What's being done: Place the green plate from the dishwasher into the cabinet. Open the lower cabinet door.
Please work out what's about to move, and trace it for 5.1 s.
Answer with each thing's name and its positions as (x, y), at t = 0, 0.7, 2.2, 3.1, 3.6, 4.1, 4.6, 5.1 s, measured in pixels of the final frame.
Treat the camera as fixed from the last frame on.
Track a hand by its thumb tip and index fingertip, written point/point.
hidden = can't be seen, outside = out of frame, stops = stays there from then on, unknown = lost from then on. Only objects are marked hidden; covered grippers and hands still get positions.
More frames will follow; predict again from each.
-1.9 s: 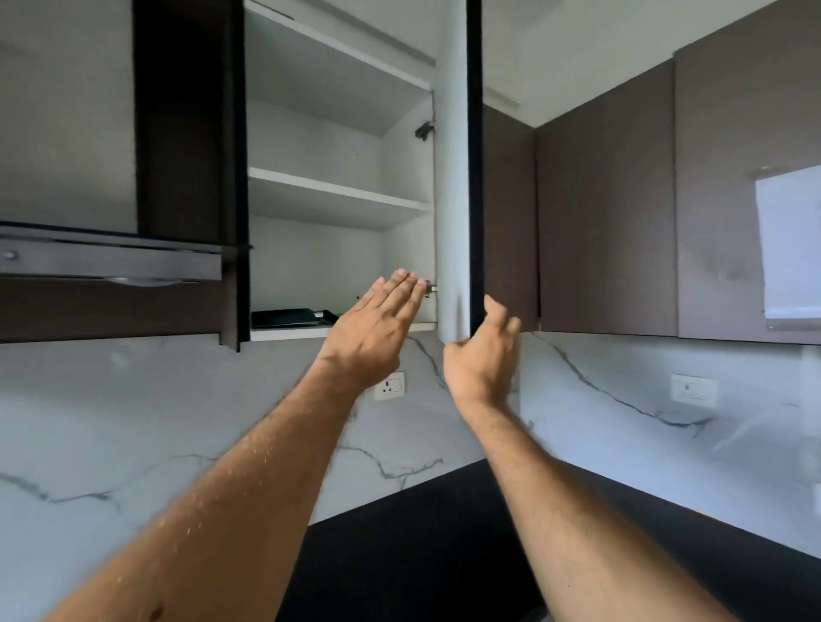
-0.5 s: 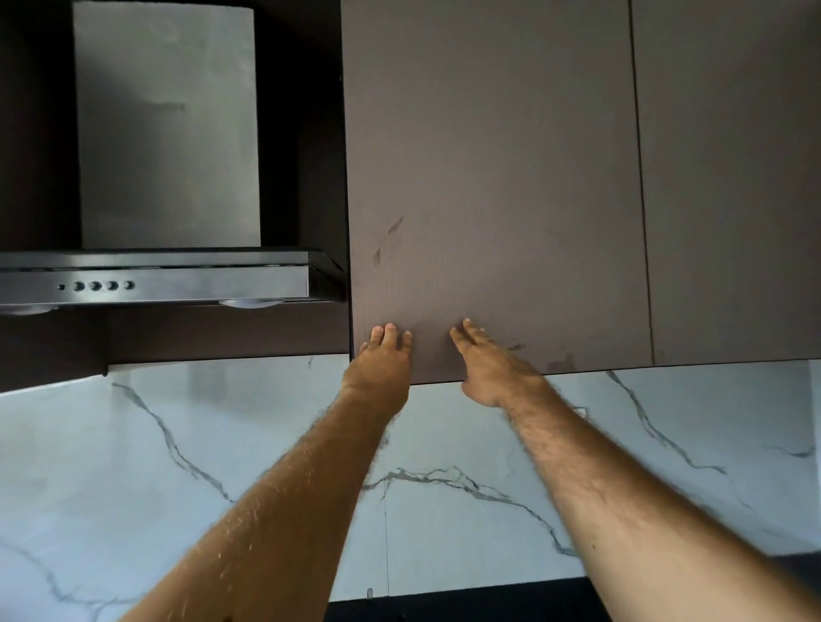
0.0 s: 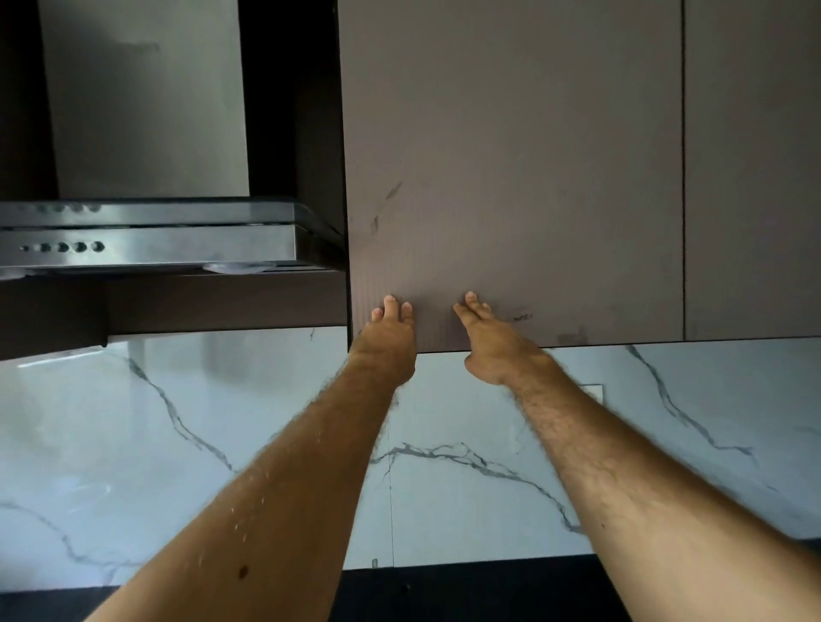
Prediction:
left hand: (395, 358)/(404, 299) (439, 453)/(450, 407) outside outside unknown
right hand: (480, 354)/(461, 299) (564, 493)/(542, 411) unknown

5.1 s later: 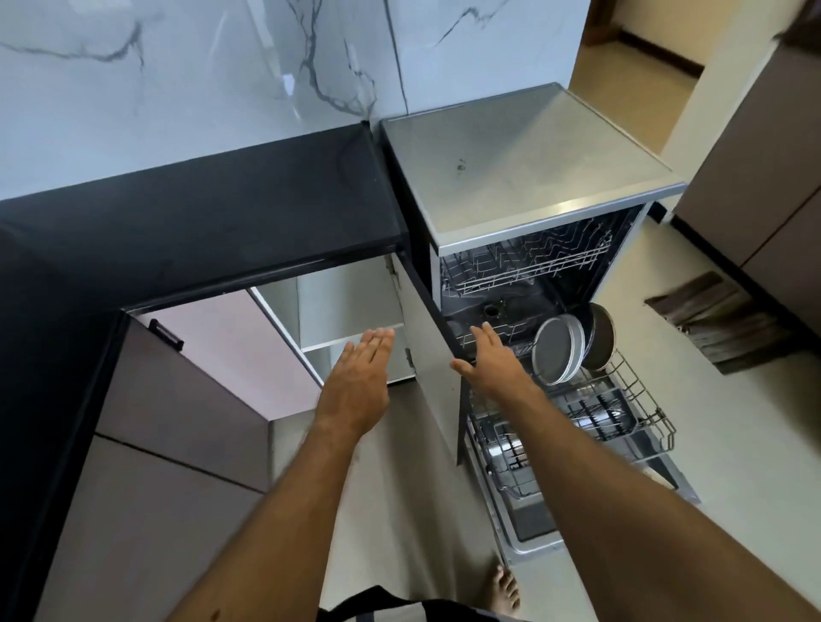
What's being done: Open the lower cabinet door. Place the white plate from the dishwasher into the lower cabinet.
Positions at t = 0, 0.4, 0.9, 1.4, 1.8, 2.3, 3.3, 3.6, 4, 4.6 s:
white speckled plate: (552, 350) (552, 350) (552, 350) (552, 350) (552, 350) (552, 350) (552, 343) (547, 319) (510, 276) (411, 275)
white speckled plate: (575, 348) (575, 348) (575, 348) (575, 348) (575, 348) (575, 348) (588, 341) (584, 307) (577, 261) (489, 236)
left hand: (374, 373)/(385, 327) (433, 362)/(458, 321) (497, 365)/(519, 327) (565, 341)/(575, 310) (582, 339)/(578, 314) (577, 358)/(563, 342) (568, 338)/(557, 341) (560, 314)/(551, 309) (525, 283)/(508, 273) (418, 304)/(403, 288)
right hand: (452, 362)/(476, 326) (507, 372)/(536, 334) (574, 386)/(607, 344) (628, 345)/(641, 318) (619, 330)/(623, 330) (586, 364)/(583, 367) (607, 359)/(604, 372) (615, 330)/(608, 331) (619, 283)/(610, 265) (537, 246)/(552, 228)

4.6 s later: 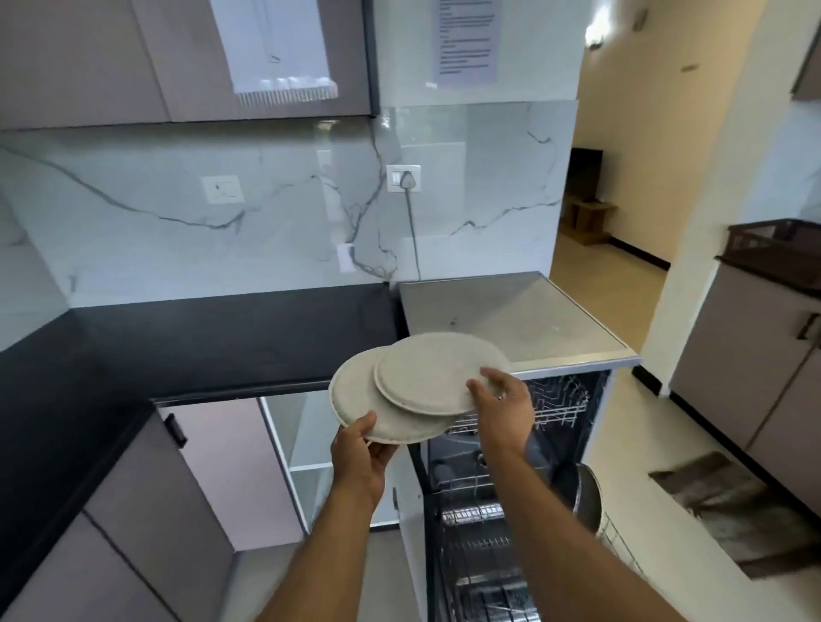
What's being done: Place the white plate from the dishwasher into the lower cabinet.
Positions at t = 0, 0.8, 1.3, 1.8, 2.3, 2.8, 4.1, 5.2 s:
white speckled plate: (382, 398) (265, 463) (202, 431) (218, 451) (274, 476) (312, 437) (323, 392) (322, 387)
white speckled plate: (441, 373) (333, 421) (268, 403) (282, 431) (324, 458) (355, 431) (350, 382) (352, 381)
left hand: (377, 417)/(370, 404) (267, 469)/(256, 459) (202, 440)/(195, 434) (199, 471)/(210, 464) (259, 500)/(260, 490) (294, 446)/(298, 442) (323, 397)/(309, 388) (345, 396)/(326, 388)
right hand: (469, 383)/(482, 372) (373, 439)/(376, 422) (268, 426)/(284, 412) (278, 449)/(291, 446) (323, 473)/(338, 472) (354, 440)/(364, 440) (352, 389)/(362, 386) (351, 389)/(359, 385)

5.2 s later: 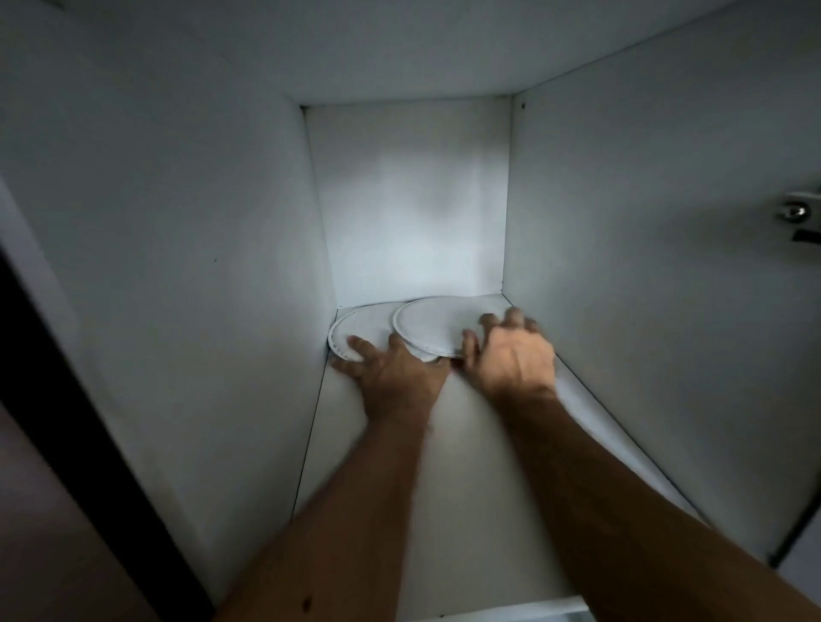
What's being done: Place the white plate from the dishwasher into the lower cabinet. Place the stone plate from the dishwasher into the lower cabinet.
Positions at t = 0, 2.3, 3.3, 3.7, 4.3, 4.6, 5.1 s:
left hand: (449, 353)/(391, 339) (468, 333)/(466, 323) unknown
right hand: (470, 332)/(485, 326) (612, 304)/(574, 284) unknown

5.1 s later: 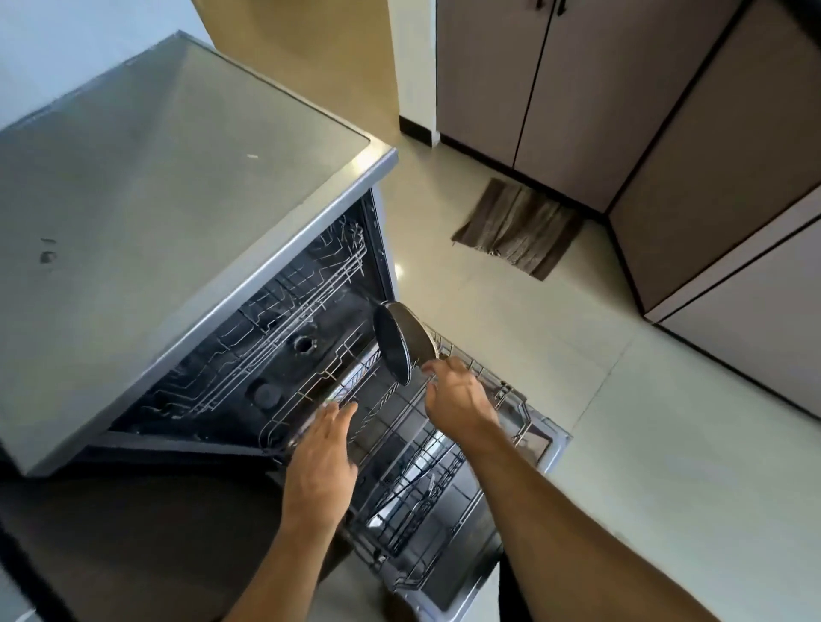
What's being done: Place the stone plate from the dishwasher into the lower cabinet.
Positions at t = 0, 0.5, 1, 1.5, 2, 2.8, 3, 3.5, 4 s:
dark grey speckled plate: (391, 342) (391, 342) (388, 335) (380, 342) (339, 385) (111, 540) outside outside outside
tan speckled plate: (416, 336) (416, 336) (416, 336) (410, 339) (394, 361) (231, 447) (147, 511) outside outside
left hand: (342, 455)/(345, 395) (405, 388)/(394, 360) (415, 355)/(395, 336) (396, 348)/(393, 355) (354, 396)/(354, 400) outside outside outside outside
right hand: (432, 381)/(425, 363) (452, 370)/(447, 363) (440, 356)/(439, 364) (425, 356)/(423, 360) (430, 386)/(429, 381) (305, 497)/(308, 459) (223, 564)/(240, 490) outside outside

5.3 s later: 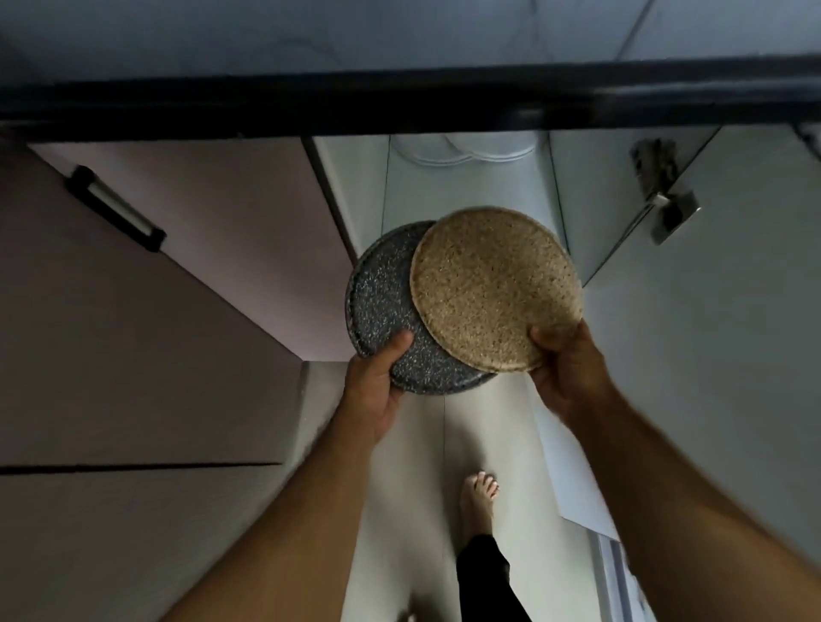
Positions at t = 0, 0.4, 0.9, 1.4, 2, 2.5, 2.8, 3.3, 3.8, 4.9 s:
dark grey speckled plate: (408, 312) (426, 239) (426, 216) (430, 217) (431, 212) (431, 215) (431, 213) (431, 213) (431, 213) hidden
tan speckled plate: (495, 289) (494, 222) (490, 207) (495, 208) (493, 206) (492, 210) (495, 209) (495, 209) (495, 209) hidden
left hand: (415, 340)/(405, 323) (432, 272)/(427, 255) (407, 254)/(403, 226) (439, 244)/(399, 222) (465, 255)/(404, 220) (470, 252)/(405, 221) (470, 251)/(416, 223) (470, 260)/(430, 224) (468, 256)/(426, 216) (225, 272)/(312, 111)
right hand: (529, 341)/(543, 304) (524, 259)/(537, 235) (507, 238)/(527, 218) (506, 228)/(525, 226) (512, 230)/(538, 227) (519, 235)/(528, 230) (484, 227)/(495, 226) (466, 249)/(464, 230) (468, 247)/(470, 225) (608, 236)/(639, 147)

